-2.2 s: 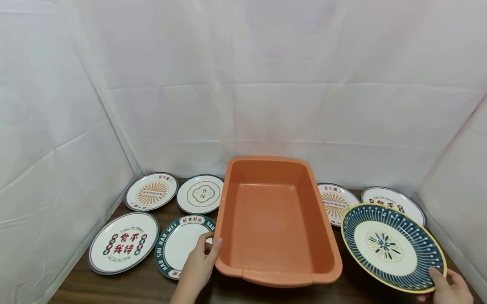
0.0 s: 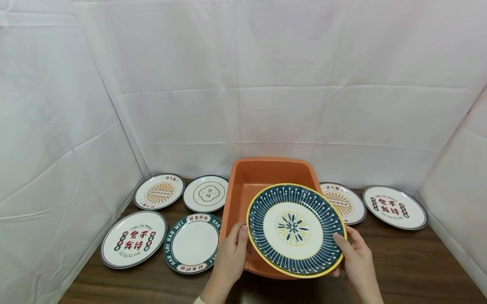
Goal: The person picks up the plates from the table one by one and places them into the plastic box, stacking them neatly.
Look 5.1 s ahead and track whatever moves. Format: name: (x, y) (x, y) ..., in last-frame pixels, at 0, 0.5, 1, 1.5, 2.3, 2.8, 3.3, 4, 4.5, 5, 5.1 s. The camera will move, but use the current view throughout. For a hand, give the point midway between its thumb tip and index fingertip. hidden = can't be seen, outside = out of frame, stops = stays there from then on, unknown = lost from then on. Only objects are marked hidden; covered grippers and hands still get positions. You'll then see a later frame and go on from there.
blue patterned plate with yellow rim: (294, 229) (289, 229) (286, 215) (283, 197) (281, 186) (278, 196) (277, 203) (275, 213) stops
left hand: (252, 222) (248, 210) (249, 201) (248, 184) (248, 176) (247, 186) (246, 192) (249, 207) (251, 212) stops
right hand: (336, 224) (331, 224) (328, 208) (324, 182) (316, 179) (312, 191) (310, 202) (305, 208) (302, 213) stops

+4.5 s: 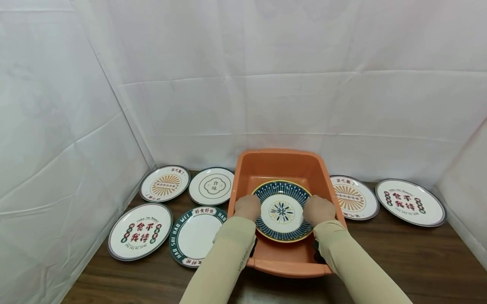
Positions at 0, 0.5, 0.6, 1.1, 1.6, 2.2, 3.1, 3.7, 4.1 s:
white plate with large red characters: (409, 203) (409, 203) (409, 203) (409, 203) (409, 203) (409, 203) (409, 203) (413, 213) (416, 220)
left hand: (257, 207) (257, 209) (256, 209) (258, 208) (264, 194) (236, 199) (236, 223) stops
right hand: (310, 209) (309, 210) (309, 210) (308, 211) (306, 187) (405, 185) (409, 219) unknown

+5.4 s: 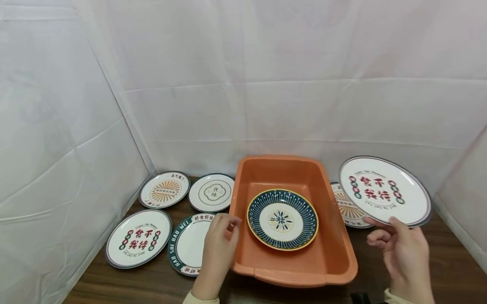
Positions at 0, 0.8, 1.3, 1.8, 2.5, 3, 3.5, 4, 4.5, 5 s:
white plate with large red characters: (383, 191) (303, 198) (292, 201) (286, 215) (289, 224) (286, 196) (284, 178) (280, 182) (282, 190) (283, 200)
left hand: (241, 222) (259, 185) (256, 186) (249, 192) (253, 200) (252, 178) (253, 165) (252, 172) (255, 180) (256, 190)
right hand: (387, 209) (316, 214) (307, 218) (322, 212) (326, 209) (323, 184) (319, 170) (311, 174) (314, 183) (314, 191)

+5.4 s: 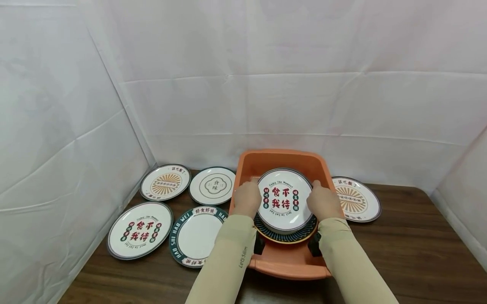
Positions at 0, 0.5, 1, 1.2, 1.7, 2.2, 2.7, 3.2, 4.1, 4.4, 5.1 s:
white plate with large red characters: (284, 199) (284, 204) (284, 207) (283, 207) (284, 211) (284, 211) stops
left hand: (258, 184) (259, 187) (259, 192) (259, 192) (259, 201) (260, 202) (261, 204) (262, 203) (262, 204) (262, 203) (266, 182)
right hand: (314, 188) (314, 191) (313, 197) (311, 200) (308, 204) (309, 201) (309, 202) (308, 203) (307, 205) (305, 198) unknown

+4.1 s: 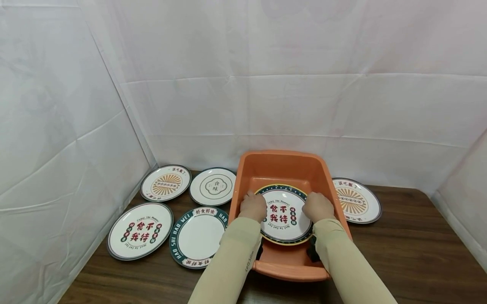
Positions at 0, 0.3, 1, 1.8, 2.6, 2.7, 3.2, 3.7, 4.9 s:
white plate with orange sunburst: (352, 200) (352, 200) (352, 200) (353, 201) (358, 204) (362, 204) (382, 192) (382, 177) (295, 200)
left hand: (262, 205) (263, 204) (266, 183) (245, 215) (244, 214) (244, 214) (245, 215) (244, 216) (252, 193)

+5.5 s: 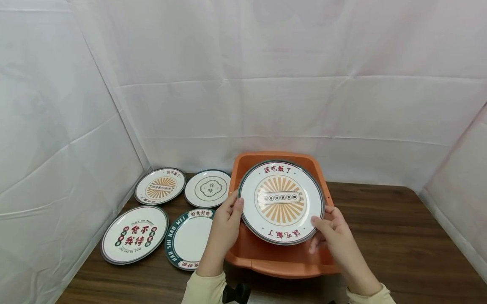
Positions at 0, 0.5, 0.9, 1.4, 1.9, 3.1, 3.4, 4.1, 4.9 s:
white plate with orange sunburst: (281, 202) (285, 195) (282, 181) (282, 186) (280, 197) (279, 212) stops
left hand: (244, 191) (249, 184) (249, 170) (253, 177) (251, 190) (253, 199) (255, 204) stops
right hand: (314, 208) (318, 182) (314, 171) (312, 181) (309, 187) (305, 207) stops

